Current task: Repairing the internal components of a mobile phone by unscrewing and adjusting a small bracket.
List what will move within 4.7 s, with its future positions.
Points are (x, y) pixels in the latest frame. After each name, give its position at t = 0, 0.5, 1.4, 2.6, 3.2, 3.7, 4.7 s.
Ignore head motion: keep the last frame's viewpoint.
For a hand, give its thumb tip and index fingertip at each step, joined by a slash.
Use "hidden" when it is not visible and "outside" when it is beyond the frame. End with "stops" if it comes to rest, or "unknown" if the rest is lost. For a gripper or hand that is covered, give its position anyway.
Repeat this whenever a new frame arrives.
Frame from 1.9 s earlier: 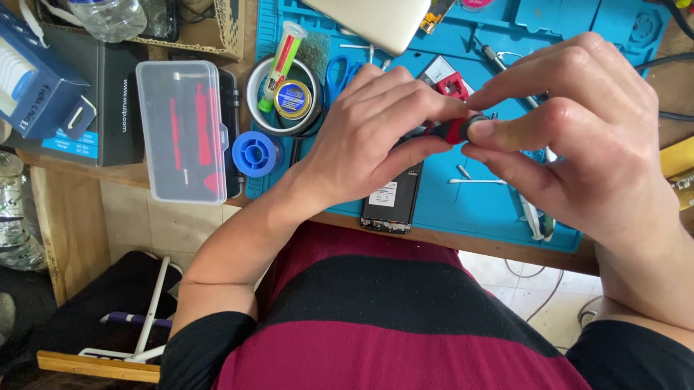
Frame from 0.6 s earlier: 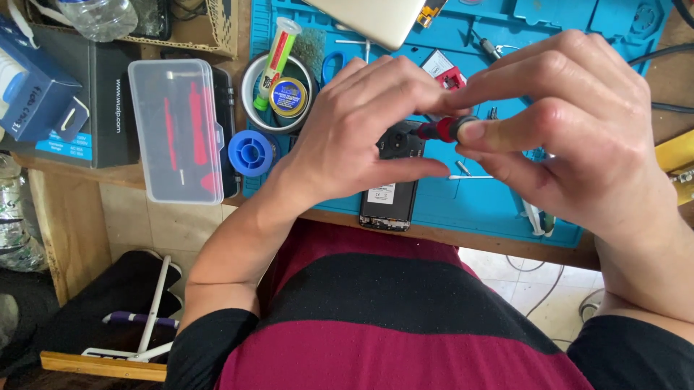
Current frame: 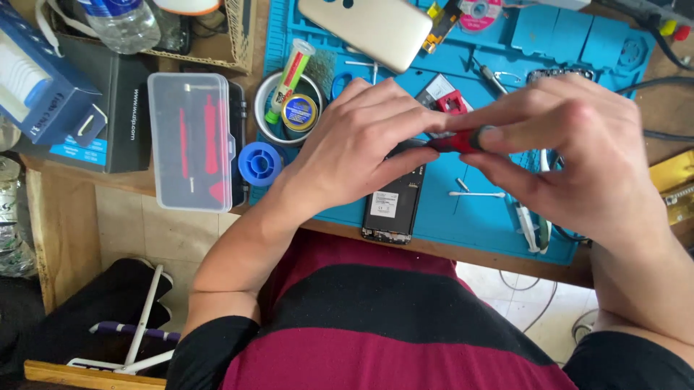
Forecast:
red and black precision screwdriver: (460, 141) (641, 224) (569, 197) (557, 203) stops
small red magnetizer block: (452, 105) (452, 105) (463, 114) (463, 124) stops
left hand: (439, 155)/(442, 124) (448, 136)/(439, 90) (443, 137)/(459, 104) (447, 151)/(461, 120) stops
right hand: (459, 160)/(475, 138) outside/(669, 223) (592, 247)/(595, 214) (580, 240)/(600, 224) (575, 243)/(577, 227) (573, 243)/(588, 222) (573, 242)/(593, 223)

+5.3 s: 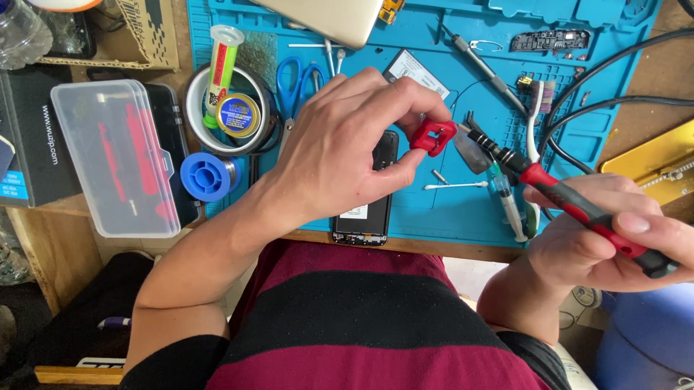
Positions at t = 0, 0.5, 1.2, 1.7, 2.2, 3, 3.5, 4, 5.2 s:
red and black precision screwdriver: (562, 195) (560, 195) (561, 193) (571, 189) (563, 206) (574, 210) (573, 202) (579, 208) (565, 214)
small red magnetizer block: (433, 135) (434, 135) (434, 136) (424, 133) (429, 133) (421, 126) (407, 111) (409, 105) (409, 105)
left hand: (421, 150)/(440, 121) (421, 146)/(438, 116) (421, 145)/(439, 117) (407, 124)/(416, 119) (423, 91)/(419, 121) (385, 82)/(408, 111) (405, 115)/(397, 98) (446, 169)/(443, 152) (444, 146)/(433, 149)
right hand: (586, 251)/(621, 223) (581, 250)/(618, 219) (582, 249)/(616, 214) (599, 252)/(619, 202) (609, 255)/(624, 221) (648, 265)/(643, 222) (637, 251)/(643, 219) (656, 254)/(648, 217) (625, 264)/(634, 225)

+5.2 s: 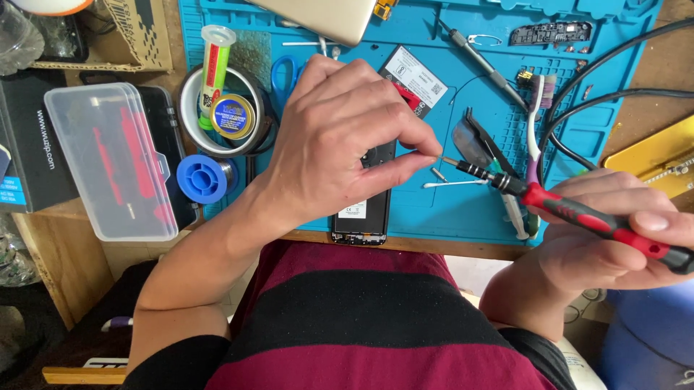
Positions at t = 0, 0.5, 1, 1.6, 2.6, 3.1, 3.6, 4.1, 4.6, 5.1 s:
red and black precision screwdriver: (566, 211) (573, 209) (568, 211) (569, 209) (566, 195) (485, 177) (448, 166) (429, 160) (401, 164) (323, 166)
left hand: (441, 143)/(430, 147) (442, 151)/(434, 135) (437, 146)/(424, 151) (434, 156)/(423, 143) (332, 162)/(343, 170) (347, 171)/(342, 176) (356, 197)/(357, 212) (353, 198)/(354, 213) (358, 204)/(360, 217) (341, 179)/(331, 146)
right hand: (628, 262)/(638, 222) (643, 258)/(642, 221) (637, 258)/(636, 219) (641, 257)/(641, 215) (626, 233)/(592, 184) (526, 205)/(531, 161) (499, 199)/(469, 144) (468, 178)/(492, 157) (433, 206)/(431, 181) (349, 203)/(348, 178)

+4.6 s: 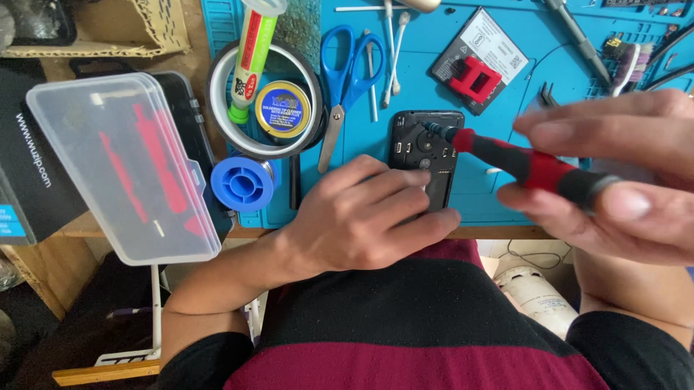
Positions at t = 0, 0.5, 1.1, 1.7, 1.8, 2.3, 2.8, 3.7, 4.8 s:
red and black precision screwdriver: (510, 160) (495, 195) (532, 180) (511, 203) (515, 195) (523, 178) (521, 161) (509, 183) (502, 177)
left hand: (449, 208)/(445, 220) (545, 219)/(501, 166) (579, 220)/(548, 150) (570, 236)/(525, 180) (536, 220)/(541, 174) (550, 207)/(544, 179) (541, 193)/(543, 157) (560, 255)/(518, 168) (513, 184)/(492, 154)
right hand: (532, 203)/(604, 197) (542, 246)/(516, 204) (540, 173)/(582, 176) (550, 195)/(570, 198) (561, 200)/(572, 206) (554, 187)/(586, 164) (542, 174)/(595, 156) (549, 192)/(573, 183) (525, 206)/(571, 199)

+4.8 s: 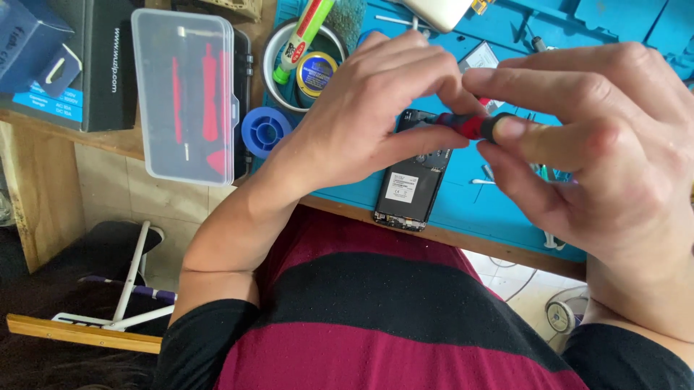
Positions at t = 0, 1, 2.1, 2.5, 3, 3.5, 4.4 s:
left hand: (476, 136)/(465, 113) (424, 72)/(430, 43) (493, 150)/(535, 123) (475, 134)/(536, 124) (468, 142)/(531, 120) (467, 174)/(529, 127) (459, 158)/(526, 116)
right hand: (481, 146)/(512, 141) (436, 136)/(504, 151) (462, 151)/(523, 60) (461, 122)/(480, 39) (462, 98)/(478, 106) (456, 150)/(465, 85) (454, 92)/(498, 105)

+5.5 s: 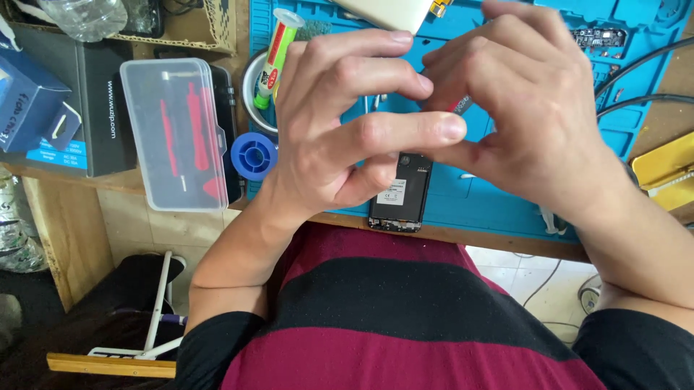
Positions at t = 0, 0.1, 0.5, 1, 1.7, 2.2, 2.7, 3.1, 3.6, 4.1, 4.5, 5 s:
left hand: (387, 162)/(456, 120) (386, 178)/(458, 126) (388, 185)/(464, 129) (394, 160)/(458, 122) (387, 174)/(463, 125) (389, 176)/(461, 125) (388, 174)/(458, 125) (387, 176)/(460, 121) (393, 127)/(454, 117) (393, 183)/(463, 127) (387, 182)/(467, 126) (374, 137)/(398, 94)
right hand: (406, 115)/(442, 102) (421, 138)/(414, 93) (431, 146)/(413, 114) (411, 113)/(435, 115) (417, 117)/(439, 113) (413, 124)/(446, 77) (427, 147)/(451, 88) (416, 136)/(475, 77) (400, 139)/(409, 68) (426, 132)/(443, 76) (408, 127)/(459, 100) (504, 129)/(557, 91)

